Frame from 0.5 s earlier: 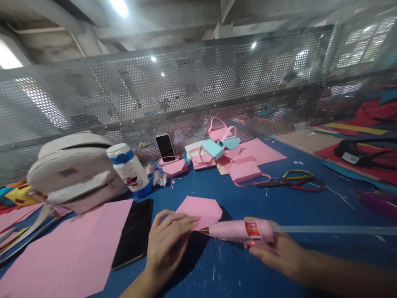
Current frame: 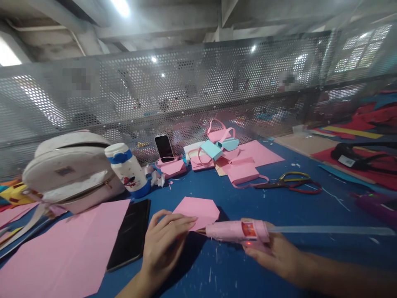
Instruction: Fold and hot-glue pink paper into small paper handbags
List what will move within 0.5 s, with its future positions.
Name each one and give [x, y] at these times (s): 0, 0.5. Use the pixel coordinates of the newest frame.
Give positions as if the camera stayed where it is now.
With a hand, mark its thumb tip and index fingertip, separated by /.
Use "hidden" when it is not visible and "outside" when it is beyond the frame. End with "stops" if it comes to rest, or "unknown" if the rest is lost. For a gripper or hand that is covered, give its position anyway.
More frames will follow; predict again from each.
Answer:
right hand: [243, 250]/[229, 237] [243, 251]/[222, 231]

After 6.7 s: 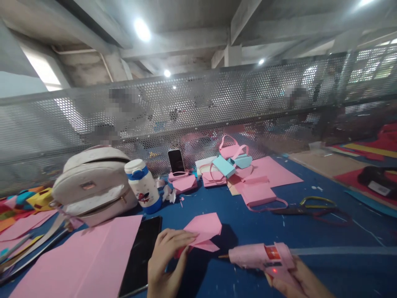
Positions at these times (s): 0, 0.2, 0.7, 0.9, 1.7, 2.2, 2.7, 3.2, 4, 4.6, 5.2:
pink hot glue gun: hidden [272, 254] [271, 210] [279, 212] [288, 218] stops
folded pink paper handbag body: [201, 232] [202, 231] [203, 235] [204, 236] [207, 236] [221, 252] [231, 260] [228, 258] [223, 264] [221, 266] [222, 269]
left hand: [186, 245]/[194, 243] [187, 246]/[196, 242] [189, 247]/[197, 246] [189, 248]/[198, 248] [192, 247]/[200, 245] [203, 241]/[204, 239] [214, 239]/[213, 242] [213, 226]/[209, 224] [209, 237]/[206, 246] [212, 251]/[214, 264] [213, 249]/[214, 263]

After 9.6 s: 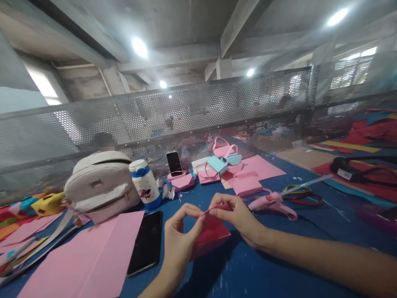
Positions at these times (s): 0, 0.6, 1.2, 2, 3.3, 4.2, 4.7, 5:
folded pink paper handbag body: [211, 232] [210, 233] [209, 235] [209, 236] [214, 230] [214, 228] [214, 224] [214, 223]
left hand: [204, 214]/[201, 222] [205, 215]/[203, 222] [204, 214]/[203, 222] [205, 213]/[204, 219] [204, 214]/[203, 220] [201, 211]/[200, 216] [198, 210]/[198, 213] [198, 209]/[198, 213]
right hand: [207, 211]/[211, 212] [208, 211]/[212, 212] [208, 211]/[211, 213] [207, 213]/[212, 214] [208, 213]/[210, 215] [210, 205]/[212, 207] [211, 201]/[213, 203] [211, 201]/[213, 202]

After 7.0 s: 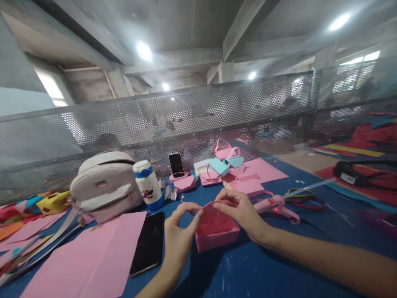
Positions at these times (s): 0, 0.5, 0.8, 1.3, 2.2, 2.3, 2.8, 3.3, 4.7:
folded pink paper handbag body: [216, 228] [211, 227] [211, 226] [208, 225] [208, 230] [208, 230] [209, 232] [210, 233] [218, 229]
right hand: [213, 203]/[216, 205] [213, 202]/[216, 203] [214, 201]/[217, 202] [214, 201]/[217, 204] [212, 205]/[215, 208] [211, 206]/[215, 209] [211, 209]/[215, 212] [211, 211]/[214, 215] [214, 203]/[216, 205]

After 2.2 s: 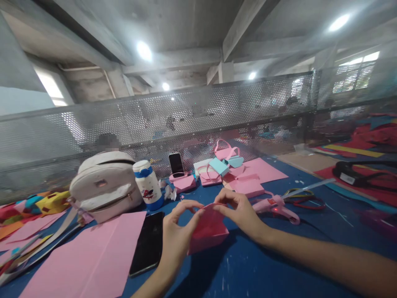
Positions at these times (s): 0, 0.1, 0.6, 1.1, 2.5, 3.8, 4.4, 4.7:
folded pink paper handbag body: [208, 230] [208, 230] [209, 232] [209, 233] [218, 229] [214, 245] [214, 248] [215, 248]
left hand: [202, 209]/[202, 211] [201, 209]/[202, 213] [203, 209]/[203, 214] [205, 212]/[205, 218] [201, 209]/[201, 213] [204, 211]/[204, 219] [207, 213]/[207, 220] [208, 214]/[209, 219]
right hand: [212, 205]/[215, 208] [211, 206]/[215, 209] [211, 208]/[215, 212] [210, 211]/[214, 215] [214, 203]/[216, 205] [210, 213]/[212, 215] [211, 215]/[211, 220] [210, 216]/[211, 220]

